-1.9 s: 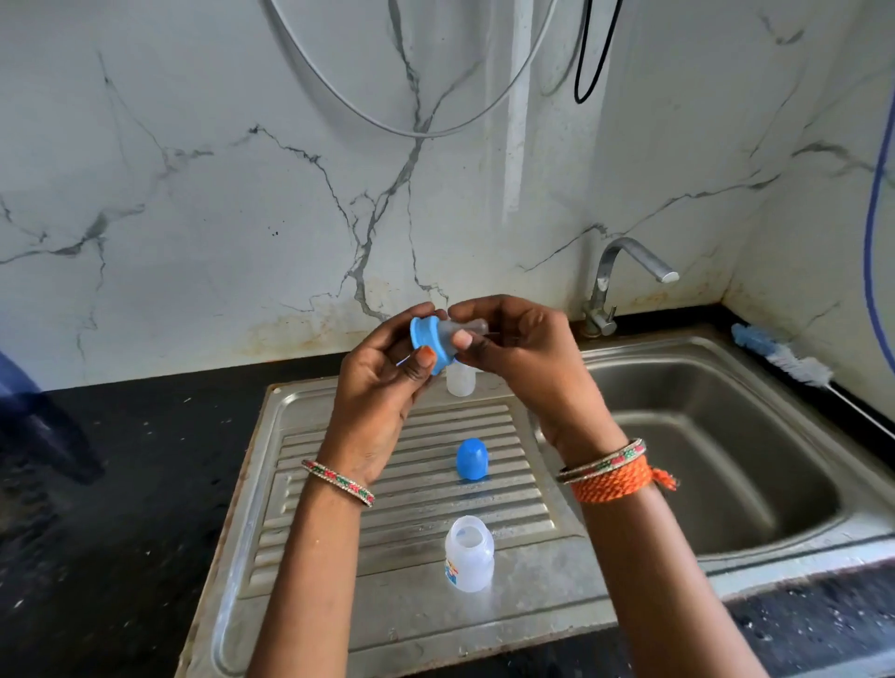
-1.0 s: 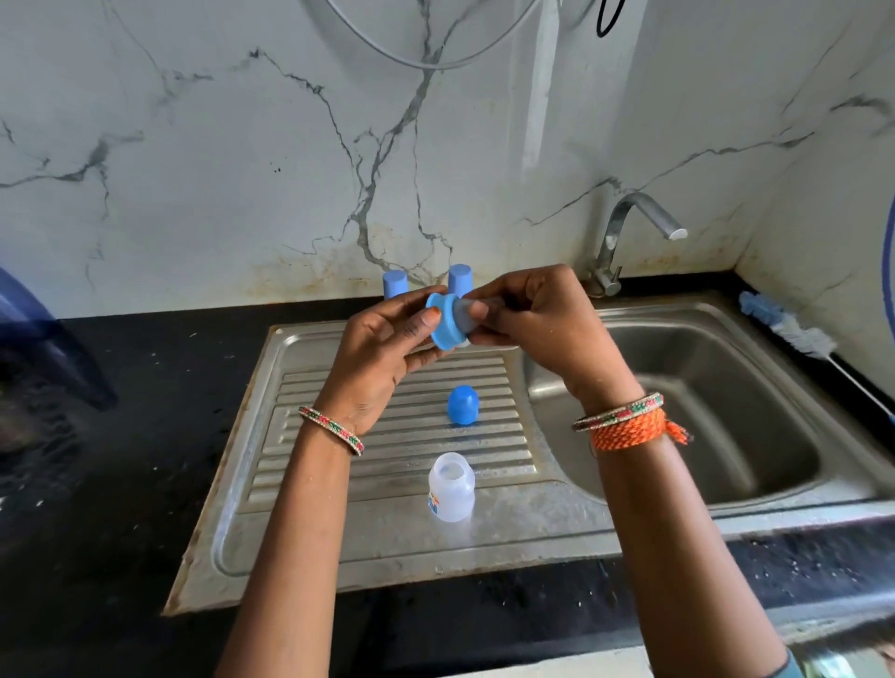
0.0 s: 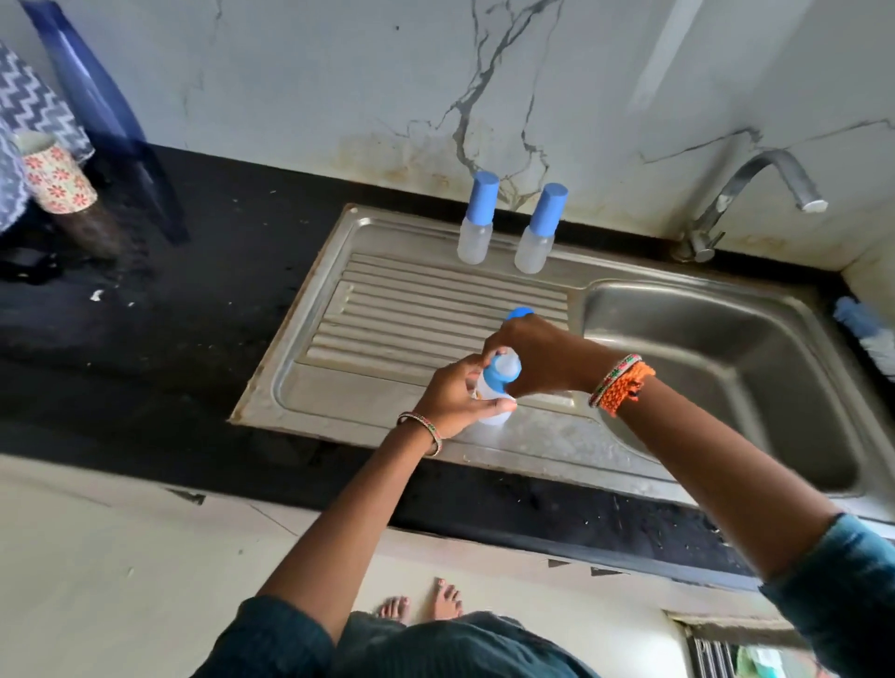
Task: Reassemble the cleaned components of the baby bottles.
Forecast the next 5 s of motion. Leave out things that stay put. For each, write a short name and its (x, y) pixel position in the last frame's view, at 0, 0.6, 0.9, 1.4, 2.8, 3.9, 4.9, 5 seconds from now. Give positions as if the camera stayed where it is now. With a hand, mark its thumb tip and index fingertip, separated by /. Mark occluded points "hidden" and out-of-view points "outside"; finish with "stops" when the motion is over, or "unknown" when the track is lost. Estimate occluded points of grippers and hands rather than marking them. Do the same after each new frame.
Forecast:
right hand: (504, 387)/(485, 366) (482, 381)/(503, 300) (499, 393)/(515, 294) (514, 385)/(489, 359) (483, 386)/(496, 343) (525, 400)/(514, 329) (496, 398)/(486, 354) (495, 393)/(489, 353)

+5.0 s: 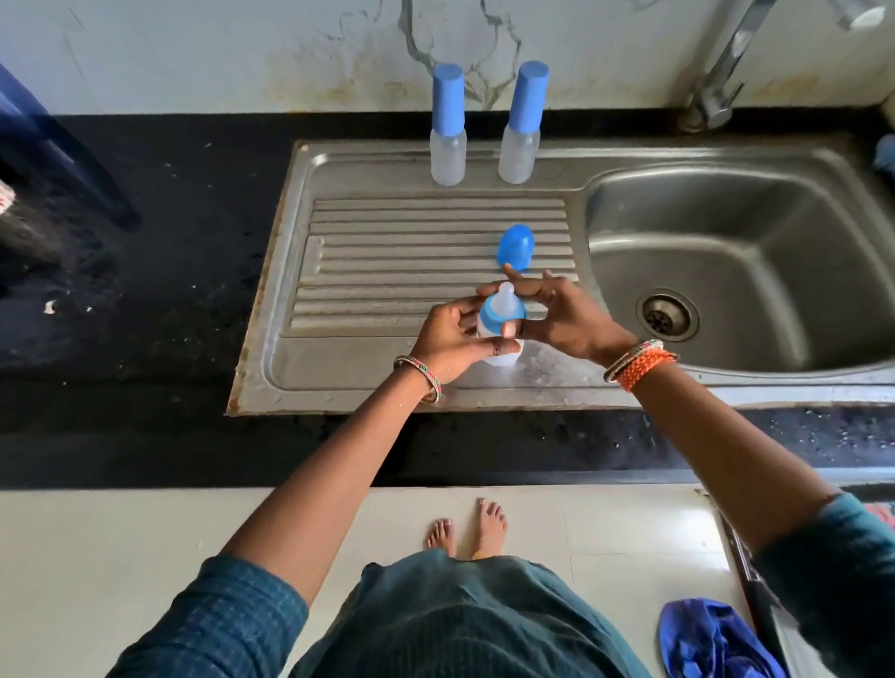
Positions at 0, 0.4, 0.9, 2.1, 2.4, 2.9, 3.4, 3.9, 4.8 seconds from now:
blue collar ring with clear nipple: (503, 309) (505, 315) (475, 198) (680, 88) outside outside (451, 12) (408, 81) (371, 139)
clear baby bottle with cartoon print: (499, 343) (491, 340) (460, 250) (606, 163) (614, 70) (568, 4) (442, 98) (376, 133) (376, 160)
blue dome bottle cap: (516, 247) (516, 247) (534, 218) (805, 7) outside outside outside (365, 81) (364, 111)
left hand: (514, 350)/(505, 306) (517, 339)/(504, 302) (483, 229)/(478, 208) (674, 75)/(637, 117) outside/(639, 32) outside (405, 10)/(452, 37) (307, 159)/(313, 146) (388, 161)/(360, 141)
right hand: (499, 332)/(486, 289) (482, 331)/(488, 289) (531, 228)/(537, 194) (834, 26)/outside outside outside outside (377, 111)/(347, 56) (360, 109)/(349, 91)

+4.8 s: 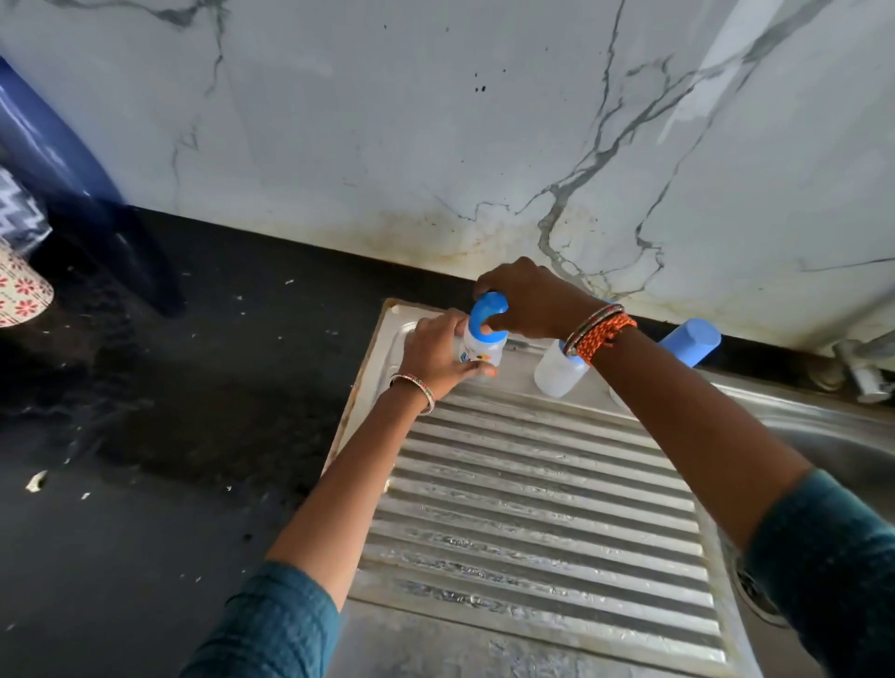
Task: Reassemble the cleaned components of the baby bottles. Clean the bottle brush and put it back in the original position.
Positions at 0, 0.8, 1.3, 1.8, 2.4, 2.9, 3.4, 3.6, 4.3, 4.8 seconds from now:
blue and white bottle brush: outside outside outside outside outside outside outside outside outside (884, 470)
chrome tap handle: (870, 384) (870, 384) (870, 384) outside (889, 397) (885, 395) (861, 392) (863, 390) stops
left hand: (497, 367)/(466, 330) (597, 376)/(613, 372) (894, 432)/(878, 421) outside (891, 383)/(888, 381) outside/(888, 380) outside/(893, 383) (886, 383)/(871, 370) outside outside
right hand: (486, 316)/(475, 288) (660, 349)/(646, 308) outside outside outside outside outside outside outside outside

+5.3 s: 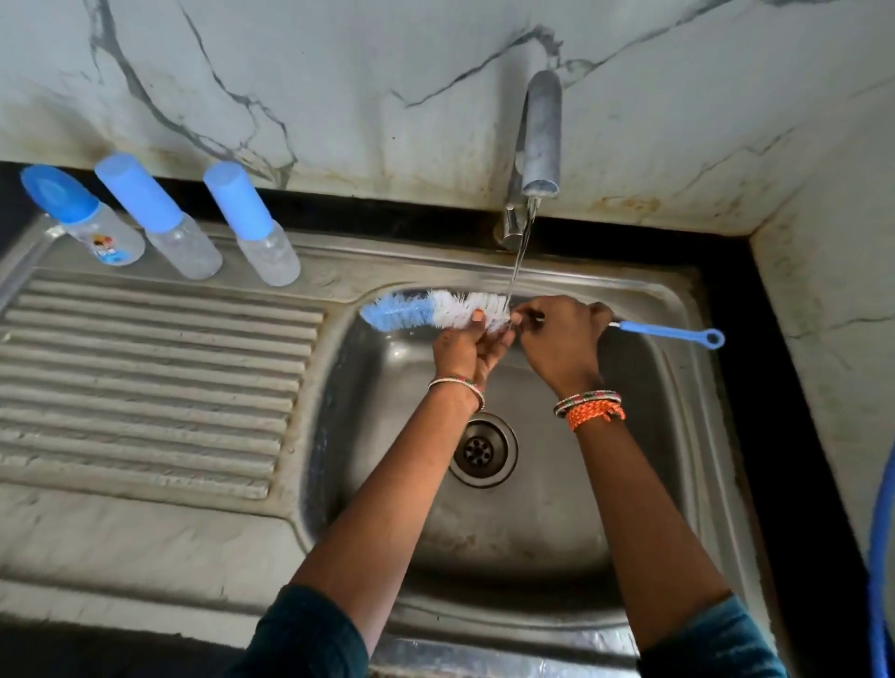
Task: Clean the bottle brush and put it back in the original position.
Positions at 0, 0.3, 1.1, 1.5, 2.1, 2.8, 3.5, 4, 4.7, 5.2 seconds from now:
blue and white bottle brush: (470, 310) (487, 322) (517, 323) (497, 309) (544, 315) (507, 304) (553, 318) (587, 344) (589, 317) (594, 320)
left hand: (489, 315)/(491, 318) (505, 330)/(504, 328) (519, 328)/(519, 343) (508, 315)/(499, 318) (531, 300)/(524, 293) (494, 312)/(489, 281) (507, 271)/(509, 266) (541, 286)/(552, 285) (502, 262)/(528, 258) (531, 267)/(550, 247)
right hand: (527, 313)/(514, 310) (532, 326)/(523, 322) (531, 323)/(524, 321) (515, 310)/(502, 314) (558, 310)/(547, 311) (523, 298)/(511, 300) (571, 316)/(559, 314) (608, 347)/(593, 339) (631, 341)/(606, 313) (652, 373)/(622, 312)

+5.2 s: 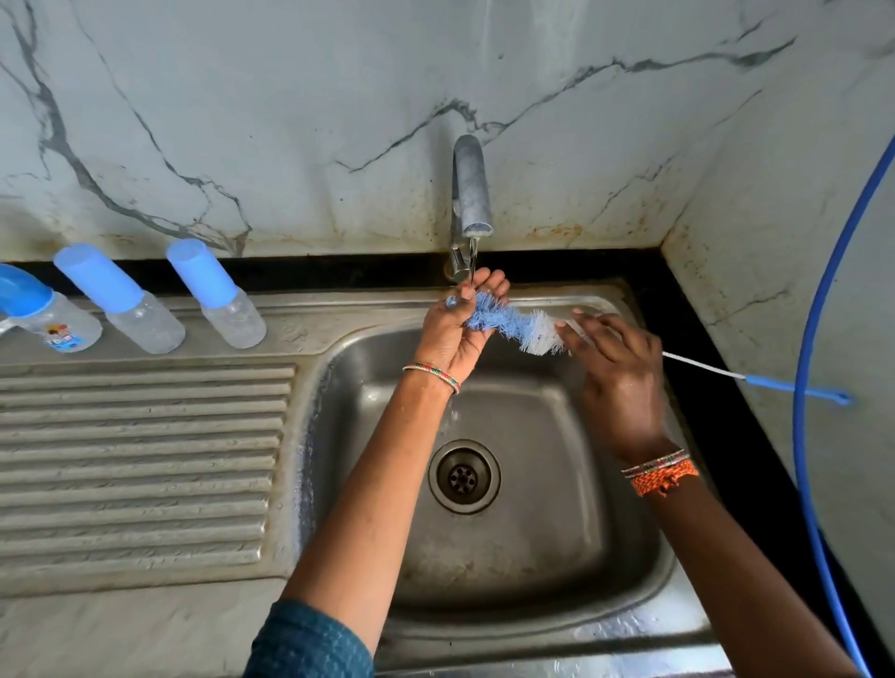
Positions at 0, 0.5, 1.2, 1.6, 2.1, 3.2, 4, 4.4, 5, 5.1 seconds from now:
blue and white bottle brush: (544, 334) (523, 333) (548, 330) (498, 331) (496, 329) (441, 321) (448, 330) (520, 346) (557, 354) (557, 354)
left hand: (481, 296)/(495, 277) (471, 318)/(478, 302) (493, 306)/(490, 302) (441, 309)/(439, 303) (460, 316)/(466, 309) (408, 308)/(409, 311) (454, 338)/(449, 335) (460, 314)/(467, 317) (483, 323)/(485, 307) (477, 319)/(483, 307)
right hand: (600, 372)/(566, 323) (564, 355)/(537, 296) (586, 330)/(588, 341) (533, 332)/(534, 355) (530, 327)/(539, 352) (479, 315)/(487, 344) (481, 323)/(489, 351) (546, 349)/(554, 370) (591, 353)/(592, 373) (589, 350)/(598, 380)

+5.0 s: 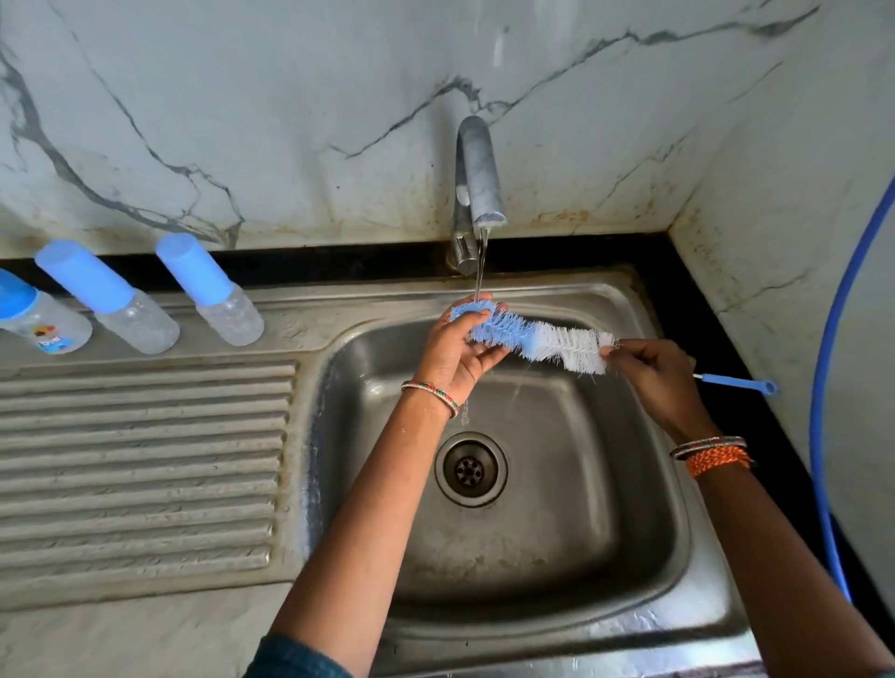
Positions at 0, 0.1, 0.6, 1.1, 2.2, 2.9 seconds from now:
blue and white bottle brush: (569, 347) (569, 347) (456, 309) (437, 337) (521, 412) (423, 313)
left hand: (492, 316)/(493, 299) (485, 312)/(492, 300) (376, 306)/(392, 304) (392, 328)/(400, 320) (409, 433)/(409, 367) (360, 330)/(370, 319)
right hand: (604, 345)/(603, 365) (602, 342)/(610, 372) (484, 295)/(490, 318) (459, 247)/(476, 271) (567, 450)/(561, 439) (537, 341)/(523, 335)

